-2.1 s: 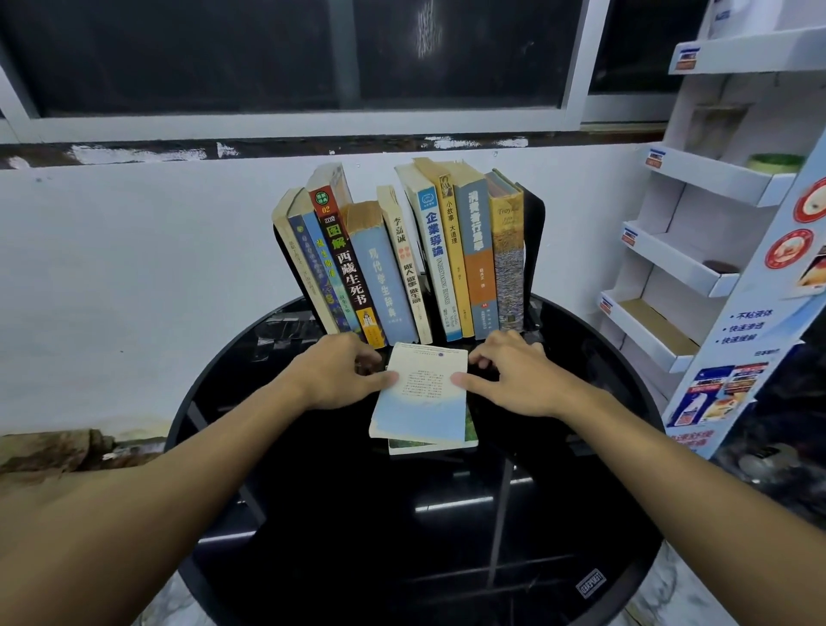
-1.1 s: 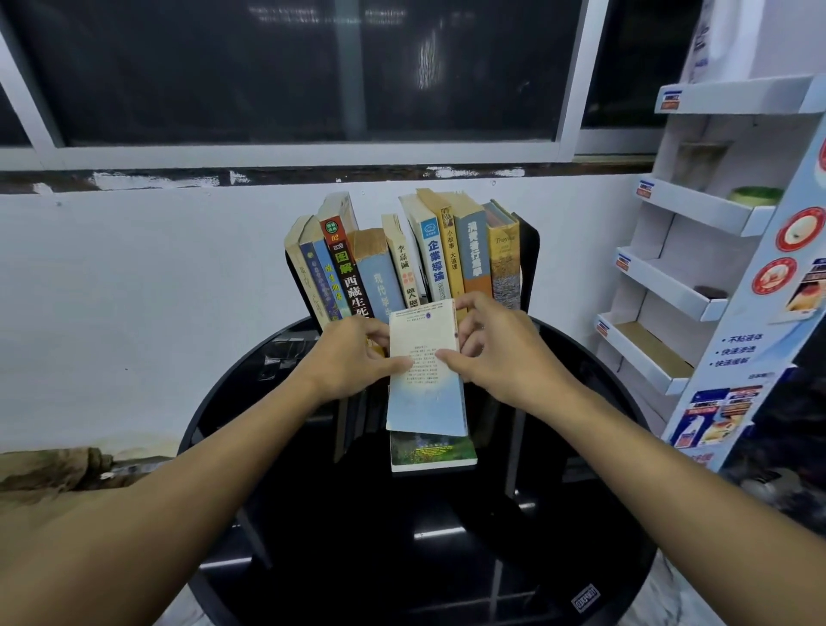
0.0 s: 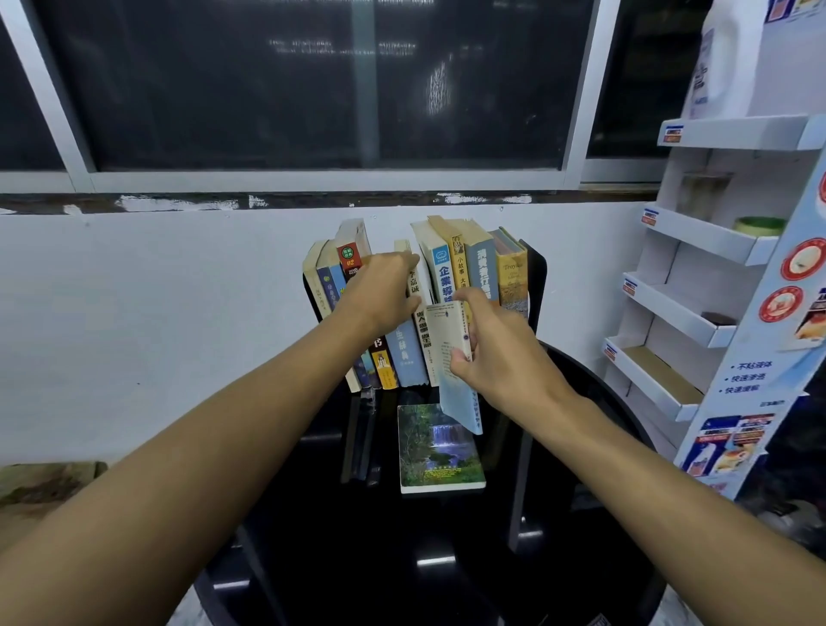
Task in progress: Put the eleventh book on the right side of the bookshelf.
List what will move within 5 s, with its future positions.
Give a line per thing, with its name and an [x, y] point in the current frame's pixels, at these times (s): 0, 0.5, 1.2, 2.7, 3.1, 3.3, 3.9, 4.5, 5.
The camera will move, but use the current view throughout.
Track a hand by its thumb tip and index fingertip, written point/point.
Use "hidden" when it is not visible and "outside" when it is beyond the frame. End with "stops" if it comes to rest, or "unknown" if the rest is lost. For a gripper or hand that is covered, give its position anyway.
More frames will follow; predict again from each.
thin white and light blue paperback: [452, 365] [433, 343] [426, 338] [420, 327] [414, 322] [413, 321] [411, 325] [415, 324] [418, 337]
left hand: [418, 295]/[413, 265] [405, 295]/[404, 273] [405, 295]/[403, 268] [395, 288]/[401, 259] [396, 288]/[403, 254] [396, 288]/[401, 262] [397, 287]/[403, 257] stops
right hand: [453, 345]/[452, 290] [446, 324]/[444, 278] [447, 317]/[447, 273] [441, 306]/[436, 261] [428, 323]/[422, 273] [426, 323]/[420, 275] [431, 328]/[425, 282] [425, 325]/[427, 284] [431, 344]/[421, 300]

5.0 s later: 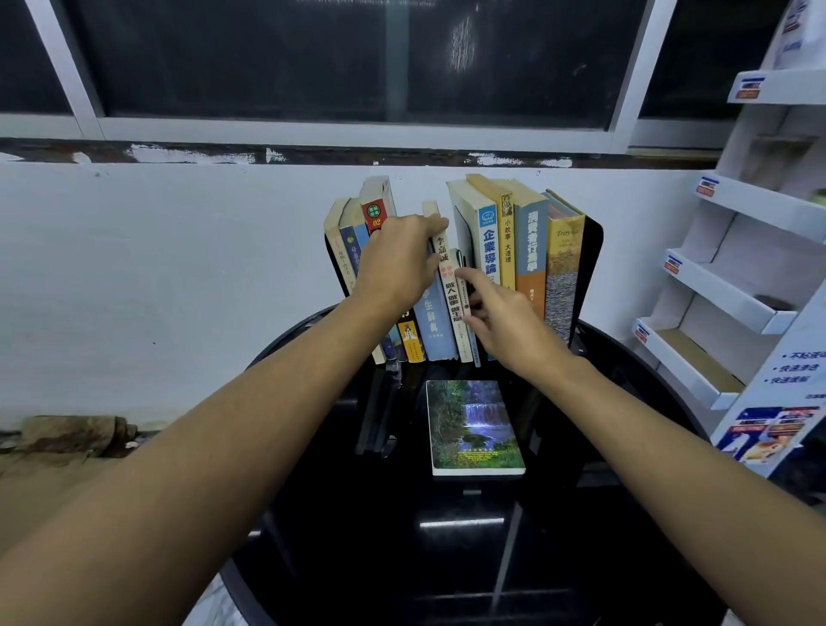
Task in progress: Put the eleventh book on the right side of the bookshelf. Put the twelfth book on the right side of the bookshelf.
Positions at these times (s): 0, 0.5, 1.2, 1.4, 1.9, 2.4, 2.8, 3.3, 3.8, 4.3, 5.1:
green paperback with waterfall cover: [474, 427] [474, 427] [474, 427] [474, 427] [472, 427] [474, 425] [476, 393] [483, 369] [500, 367] [515, 357] [498, 317]
left hand: [432, 252]/[438, 214] [430, 251]/[438, 212] [440, 281]/[439, 237] [438, 338]/[432, 306] [449, 421]/[425, 395] [459, 419]/[439, 389] [458, 405]/[435, 349] [470, 396]/[464, 324] [476, 375]/[463, 301] [466, 278]/[450, 195] [449, 270]/[435, 240]
right hand: [467, 316]/[459, 267] [475, 316]/[457, 267] [484, 329]/[474, 288] [498, 355]/[498, 321] [500, 423]/[506, 381] [486, 425]/[498, 378] [493, 400]/[507, 332] [492, 376]/[505, 294] [503, 368]/[506, 297] [513, 359]/[517, 283] [495, 321]/[495, 253]

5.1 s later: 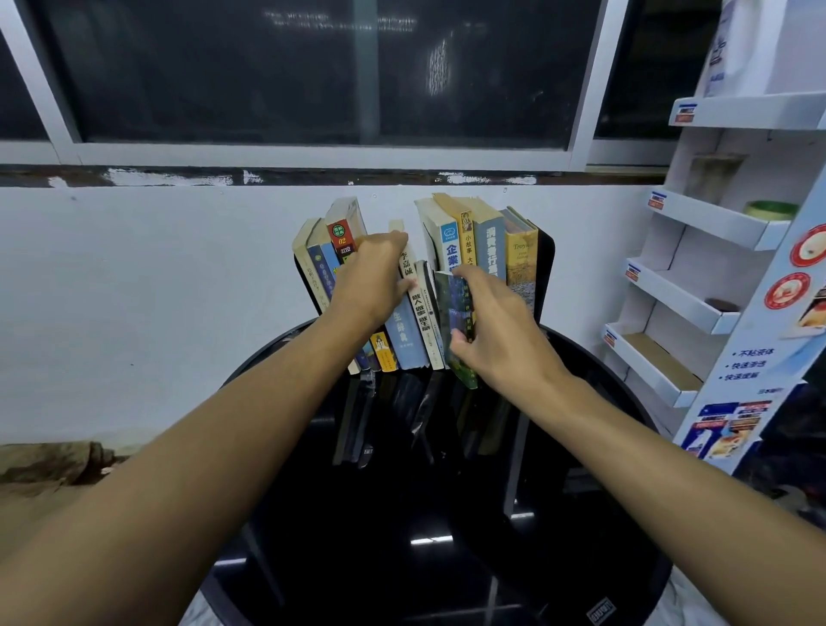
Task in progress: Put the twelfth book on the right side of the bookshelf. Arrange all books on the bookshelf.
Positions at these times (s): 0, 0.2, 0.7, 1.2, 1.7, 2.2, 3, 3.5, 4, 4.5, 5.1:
green paperback with waterfall cover: [456, 324] [448, 317] [441, 309] [440, 310] [442, 314] [441, 316] [442, 316] [440, 324] stops
left hand: [415, 283]/[402, 256] [414, 282]/[402, 255] [412, 279]/[401, 251] [413, 279]/[402, 250] [415, 279]/[403, 247] [412, 277]/[402, 243] [417, 275]/[409, 246] [389, 333]/[343, 273] [376, 333]/[306, 288] [392, 324]/[322, 275] [400, 335]/[336, 286]
right hand: [455, 328]/[452, 266] [450, 322]/[444, 263] [441, 320]/[435, 267] [431, 324]/[431, 270] [442, 325]/[437, 282] [437, 321]/[436, 279] [438, 326]/[441, 282] [423, 300]/[417, 275] [347, 247]/[322, 219] [338, 251]/[310, 221] [342, 265]/[325, 238]

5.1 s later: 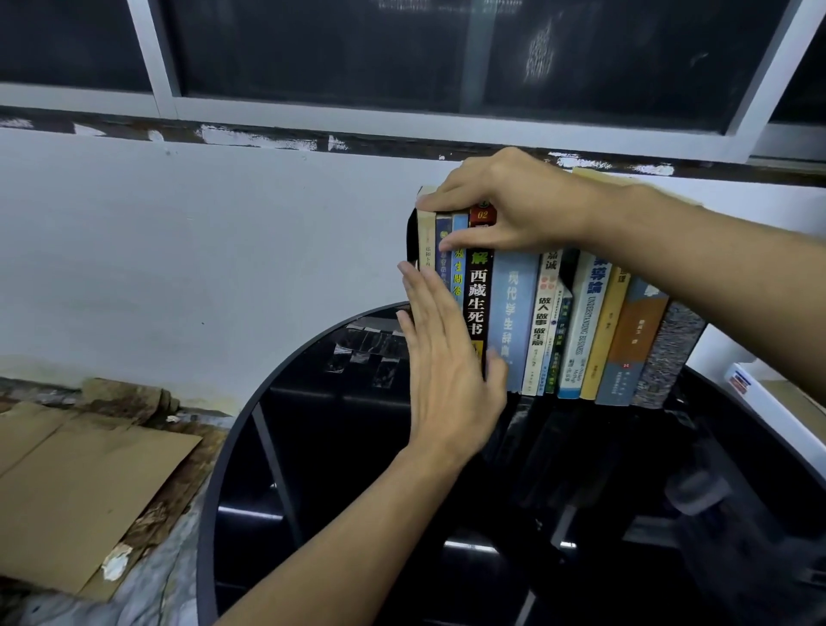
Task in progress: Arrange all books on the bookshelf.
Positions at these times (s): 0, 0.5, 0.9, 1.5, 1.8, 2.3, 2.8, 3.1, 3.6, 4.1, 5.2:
left hand: [493, 347]/[423, 272] [489, 319]/[432, 271] [480, 326]/[423, 270] [480, 326]/[430, 272] [481, 325]/[428, 272] [478, 327]/[426, 273] [478, 336]/[447, 271] [470, 333]/[446, 269] [496, 340]/[458, 260] [496, 339]/[461, 259] [532, 337]/[471, 248]
right hand: [436, 246]/[416, 209] [441, 251]/[423, 208] [449, 253]/[423, 207] [453, 251]/[427, 206] [452, 250]/[429, 204] [450, 251]/[427, 206] [466, 262]/[434, 210] [464, 258]/[432, 204] [499, 248]/[484, 177] [511, 269]/[497, 240] [528, 264]/[505, 233]

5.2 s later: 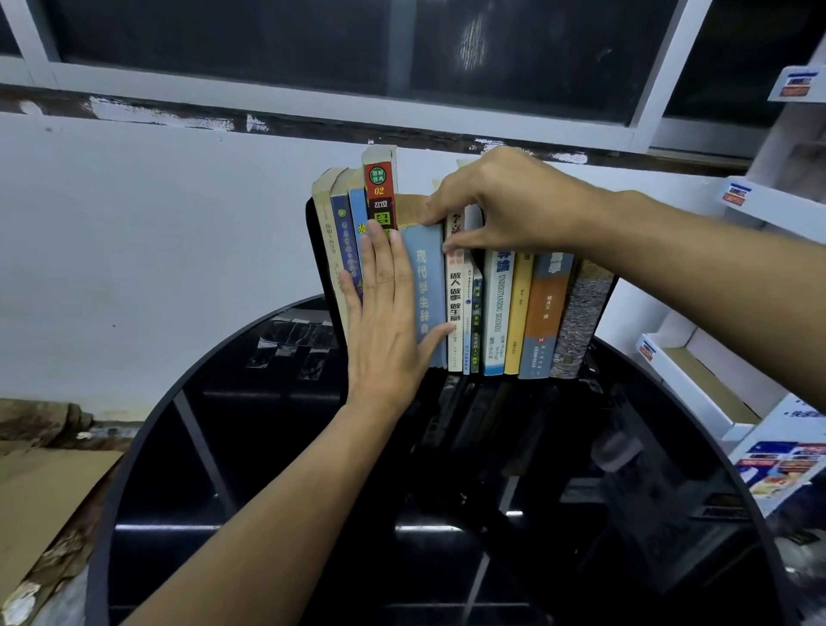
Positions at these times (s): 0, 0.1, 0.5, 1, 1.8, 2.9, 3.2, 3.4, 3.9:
left hand: [456, 319]/[391, 231] [457, 319]/[392, 232] [464, 309]/[393, 208] [477, 306]/[411, 192] [477, 303]/[410, 193] [503, 315]/[419, 218] [498, 313]/[419, 218] [501, 311]/[418, 217] [520, 313]/[419, 218]
right hand: [447, 247]/[424, 216] [447, 247]/[423, 218] [458, 241]/[440, 198] [475, 297]/[473, 253] [470, 284]/[464, 258] [505, 214]/[500, 179] [504, 212]/[499, 177] [502, 217]/[497, 179] [519, 225]/[501, 173]

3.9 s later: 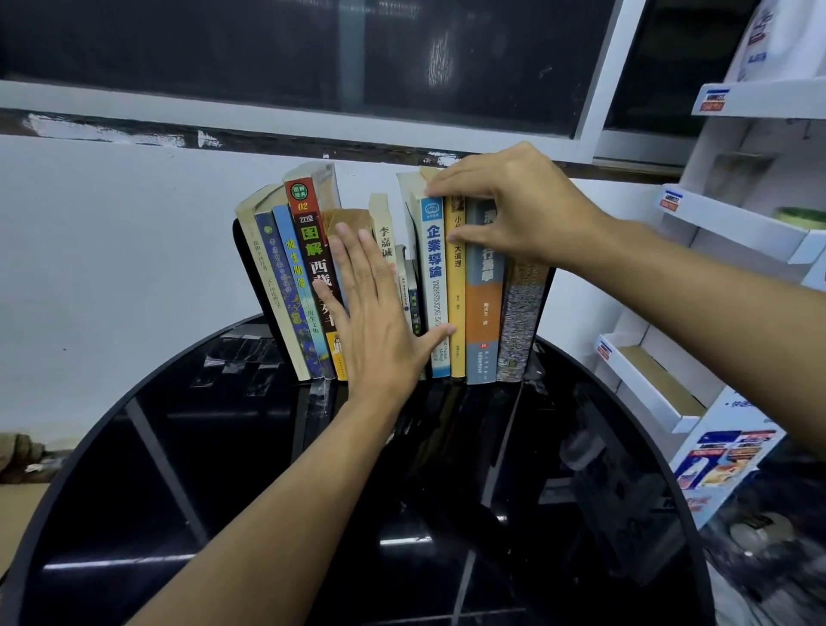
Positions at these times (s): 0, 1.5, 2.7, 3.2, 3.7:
left hand: [460, 321]/[354, 232] [480, 314]/[421, 224] [500, 324]/[450, 227] [512, 340]/[464, 235] [509, 338]/[463, 235]
right hand: [449, 236]/[430, 187] [471, 247]/[454, 180] [523, 267]/[514, 189] [522, 273]/[499, 211] [521, 271]/[501, 208]

